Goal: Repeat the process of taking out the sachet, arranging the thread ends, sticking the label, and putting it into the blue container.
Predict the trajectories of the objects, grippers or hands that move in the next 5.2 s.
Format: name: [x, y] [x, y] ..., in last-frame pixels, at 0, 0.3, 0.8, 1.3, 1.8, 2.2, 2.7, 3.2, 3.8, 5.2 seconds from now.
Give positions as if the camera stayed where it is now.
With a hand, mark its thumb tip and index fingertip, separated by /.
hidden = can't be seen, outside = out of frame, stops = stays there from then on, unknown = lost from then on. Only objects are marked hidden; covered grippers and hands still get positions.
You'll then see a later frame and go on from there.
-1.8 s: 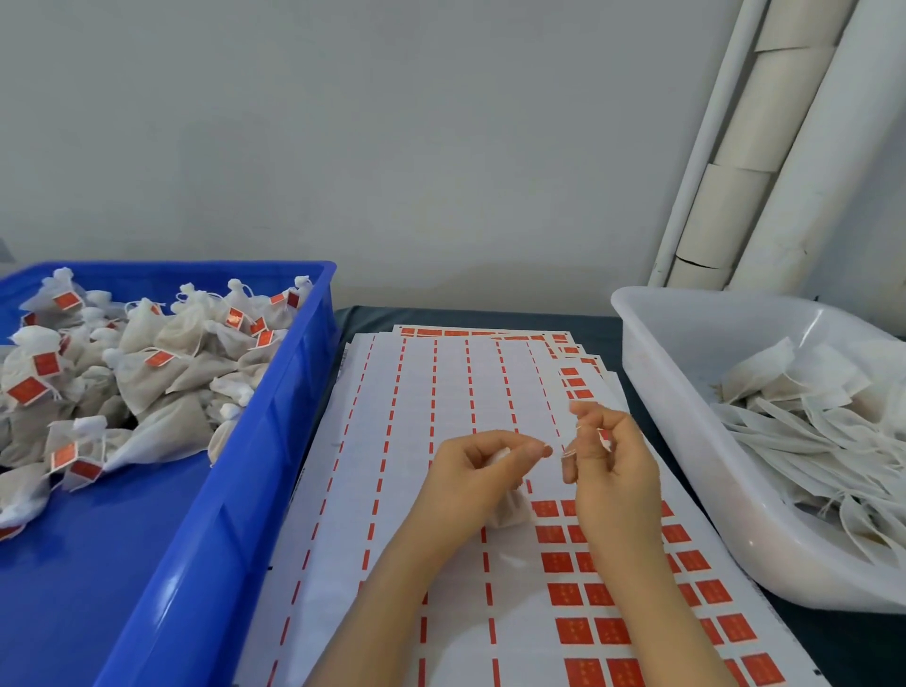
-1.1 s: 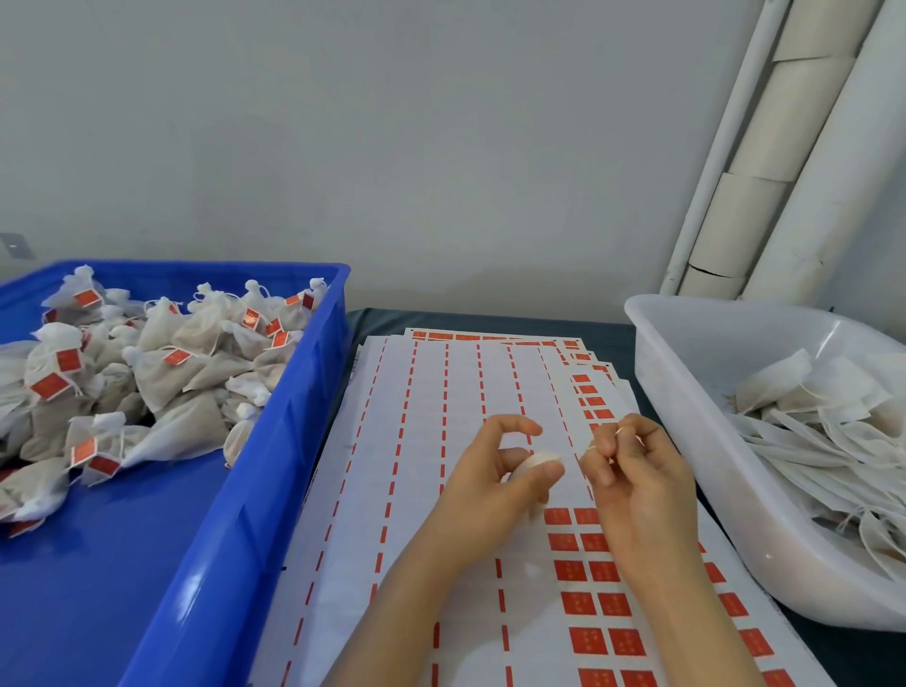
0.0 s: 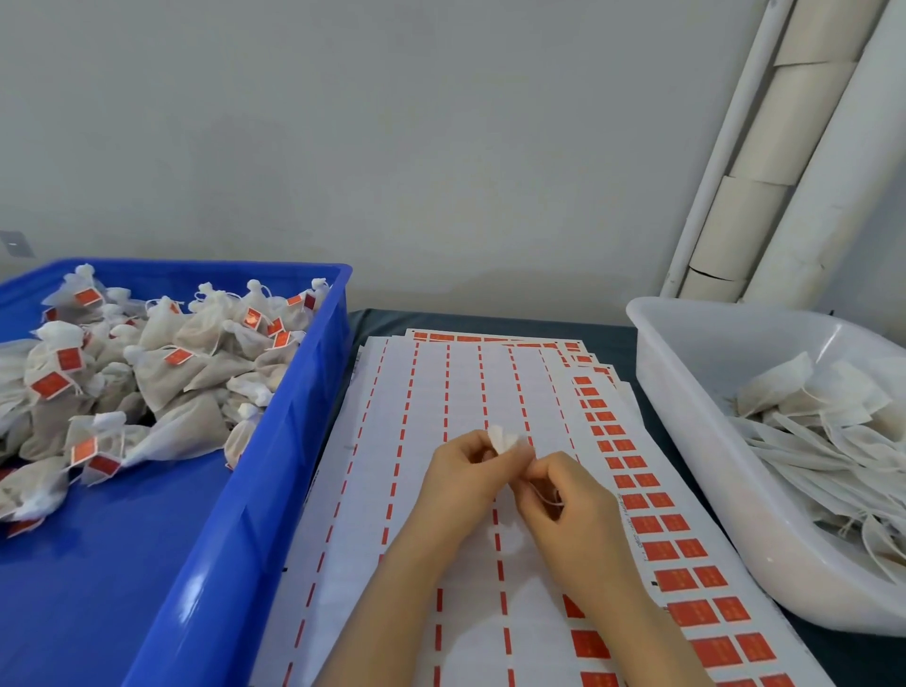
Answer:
white drawstring sachet: [503, 446] [505, 443] [513, 457] [513, 452] [513, 454] [505, 467] [529, 495] [530, 500] [521, 500] [522, 499]
left hand: [529, 432]/[532, 442] [517, 444]/[509, 429] [516, 449]/[521, 433] [510, 434]/[508, 462] [515, 432]/[513, 422] [509, 424]/[529, 426] [537, 449]/[546, 463] [545, 448]/[553, 450] [523, 445]/[542, 451] [523, 439]/[540, 436]
right hand: [505, 482]/[512, 481] [506, 483]/[510, 478] [513, 485]/[510, 481] [514, 484]/[527, 483] [508, 481]/[519, 479] [513, 467]/[521, 470] [549, 453]/[546, 448] [541, 453]/[546, 453] [529, 455]/[526, 440] [542, 444]/[537, 454]

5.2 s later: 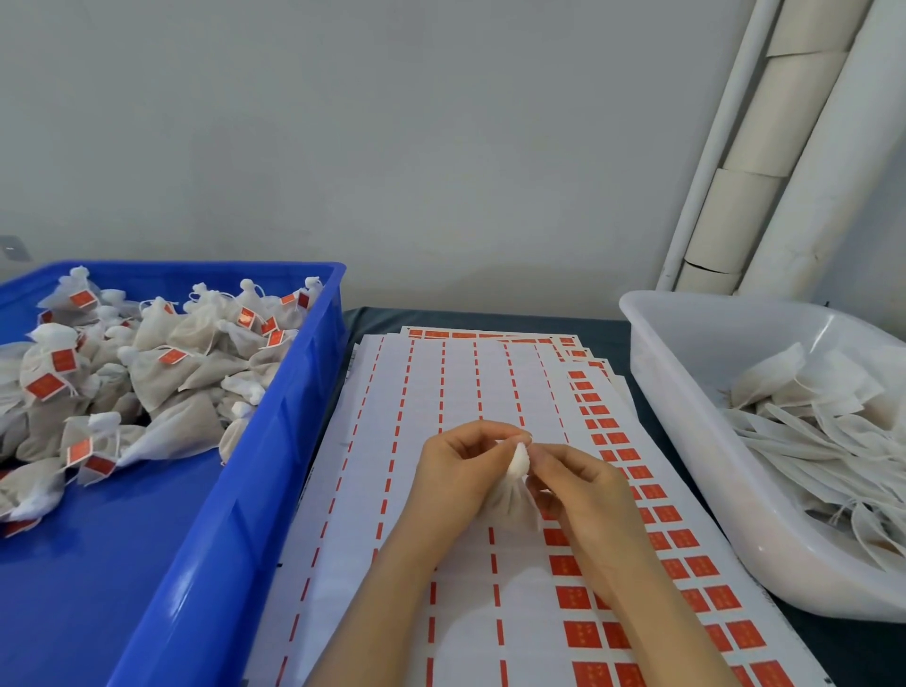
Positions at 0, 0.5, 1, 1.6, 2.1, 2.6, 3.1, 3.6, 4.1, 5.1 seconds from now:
white drawstring sachet: [514, 493] [514, 494] [518, 504] [516, 507] [522, 512] [524, 529] [530, 568] [534, 584] [529, 579] [518, 579]
left hand: [514, 434]/[531, 430] [521, 436]/[534, 434] [521, 430]/[537, 438] [545, 450]/[548, 443] [545, 456]/[552, 444] [548, 483]/[563, 450] [561, 454]/[584, 475] [549, 455]/[557, 452] [525, 446]/[530, 455] [508, 449]/[513, 464]
right hand: [533, 438]/[528, 448] [532, 444]/[529, 454] [550, 440]/[549, 446] [565, 431]/[556, 423] [592, 419]/[577, 406] [599, 419]/[583, 435] [576, 429]/[572, 439] [557, 444]/[550, 439] [574, 459]/[581, 440] [512, 509]/[534, 457]

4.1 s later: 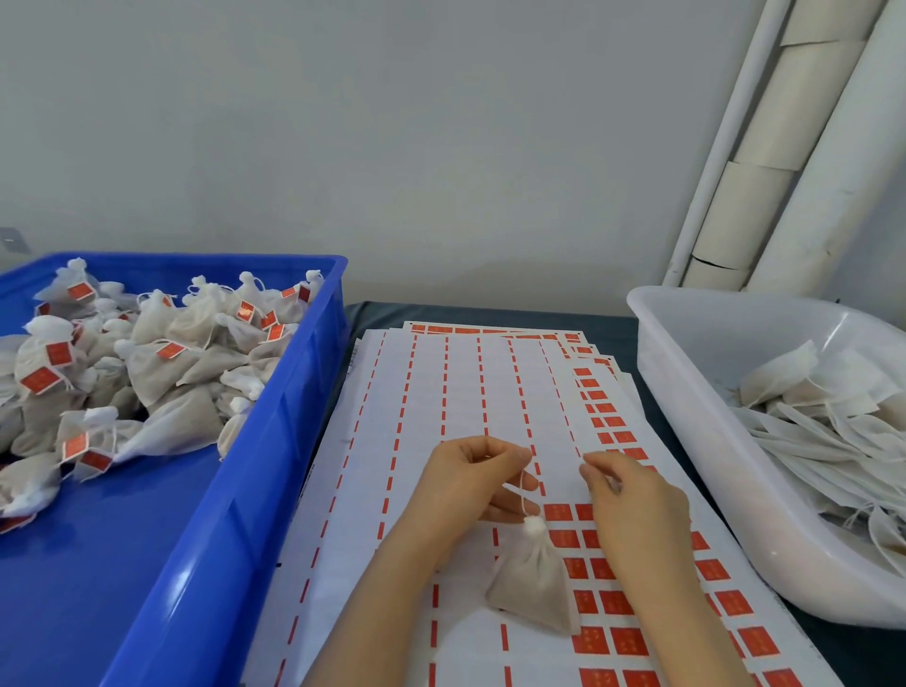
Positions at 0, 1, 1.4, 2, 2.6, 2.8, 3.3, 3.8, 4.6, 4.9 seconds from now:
white sheet of red labels: [466, 507] [466, 507] [466, 507] [466, 507] [466, 507] [466, 507] [466, 507] [468, 511] [469, 476] [472, 480]
red folding sticker label: [572, 511] [572, 511] [572, 511] [572, 511] [572, 511] [572, 511] [572, 511] [572, 511] [586, 460] [587, 466]
left hand: [531, 444]/[536, 454] [513, 447]/[518, 463] [511, 443]/[516, 461] [512, 444]/[514, 458] [511, 442]/[515, 459] [507, 443]/[512, 462] [514, 447]/[518, 466] [521, 445]/[529, 459] [590, 461]/[578, 444] [583, 466]/[573, 446]
right hand: [581, 458]/[588, 438] [517, 509]/[539, 456] [510, 512]/[524, 456] [516, 518]/[521, 493] [533, 515]/[529, 481] [533, 524]/[541, 480] [530, 519]/[528, 500] [582, 491]/[596, 488] [594, 461]/[586, 474] [597, 467]/[583, 476]

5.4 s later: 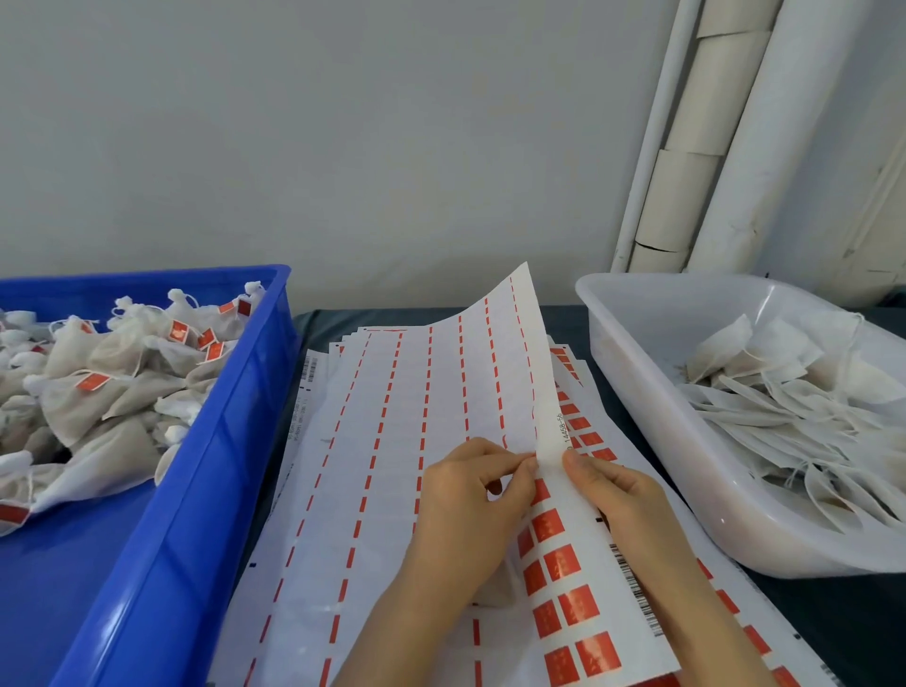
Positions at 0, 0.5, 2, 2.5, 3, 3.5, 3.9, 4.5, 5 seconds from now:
white drawstring sachet: [497, 586] [473, 571] [468, 545] [471, 544] [474, 547] [476, 548] [487, 546] stops
red folding sticker label: [531, 465] [500, 453] [522, 398] [483, 418] [470, 427] [479, 425] [484, 413] [479, 421] [479, 419]
left hand: [536, 459]/[534, 446] [505, 439]/[504, 457] [472, 407]/[467, 394] [464, 410]/[481, 407] [475, 414]/[495, 408] [473, 411]/[499, 409] [481, 407]/[510, 405] [474, 415]/[463, 408] [481, 419]/[495, 409]
right hand: [557, 455]/[546, 466] [577, 462]/[569, 482] [540, 402]/[544, 370] [510, 421]/[521, 377] [481, 425]/[502, 385] [475, 423]/[498, 386] [492, 416]/[508, 378] [496, 415]/[514, 384] [495, 417]/[511, 385]

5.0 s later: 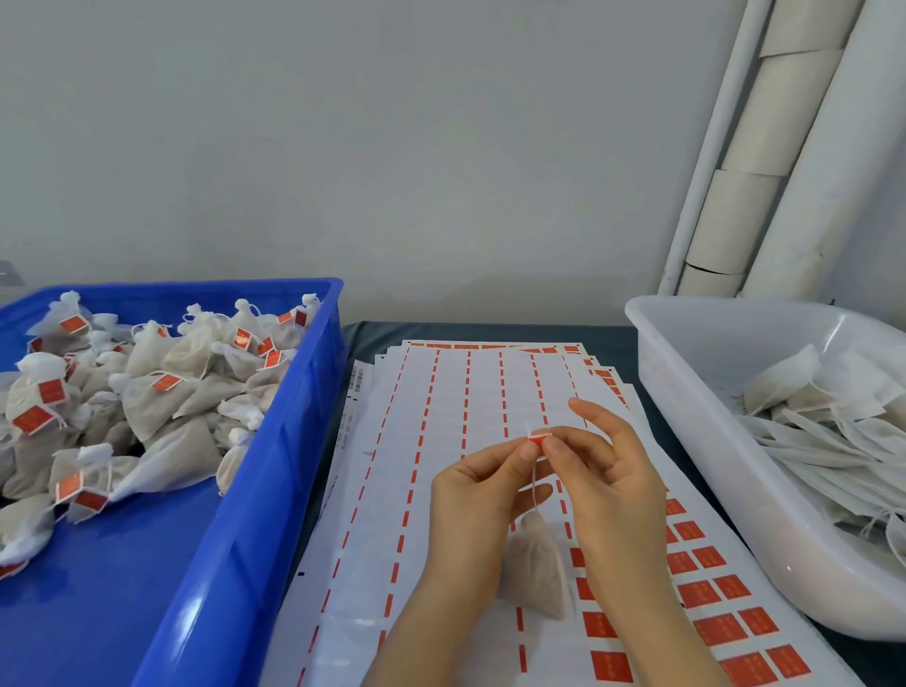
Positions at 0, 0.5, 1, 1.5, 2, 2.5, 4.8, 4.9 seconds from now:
red folding sticker label: [537, 443] [539, 439] [536, 441] [534, 446] [537, 446] [522, 465] hidden hidden
left hand: [531, 442]/[545, 432] [525, 435]/[542, 427] [519, 431]/[539, 436] [520, 438]/[538, 440] [525, 436]/[534, 434] [511, 447]/[523, 454] unknown
right hand: [546, 440]/[564, 409] [551, 442]/[582, 401] [544, 438]/[571, 416] [539, 443]/[546, 443] [537, 444]/[543, 438] [522, 458]/[524, 459] [587, 446]/[579, 438] [586, 445]/[577, 439]

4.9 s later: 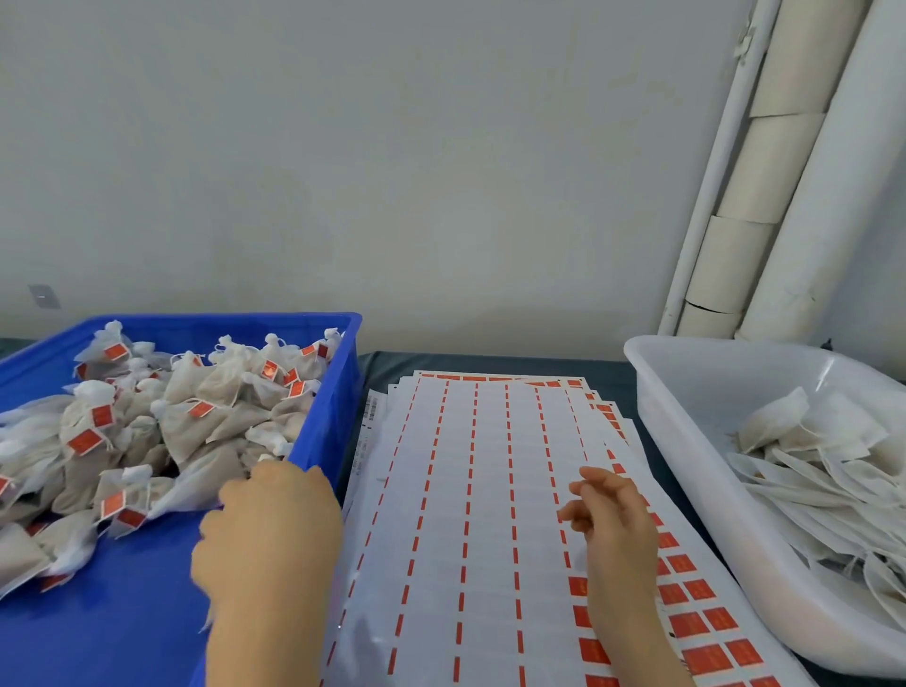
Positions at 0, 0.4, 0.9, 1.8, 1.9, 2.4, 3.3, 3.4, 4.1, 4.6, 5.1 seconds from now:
white drawstring sachet: hidden hidden hidden [810, 493] [807, 484] [778, 384] [543, 536] [542, 540] [535, 540] [528, 535] [524, 543]
left hand: [297, 472]/[269, 503] [525, 495]/[526, 474] [562, 543]/[567, 538] [583, 568]/[568, 531] [583, 564]/[568, 533] [574, 533]/[563, 504] [560, 500]/[558, 489] [560, 503]/[562, 494] [554, 504]/[559, 505] [555, 511]/[545, 513] [554, 503]/[554, 504]
right hand: [584, 479]/[575, 473] [596, 483]/[584, 477] [601, 460]/[586, 455] [792, 496]/[790, 501] [804, 487]/[801, 489] [822, 344]/[792, 347] [562, 511]/[562, 501] [563, 517]/[559, 503] [564, 516]/[567, 519] [606, 501]/[612, 507] [571, 512]/[578, 501]

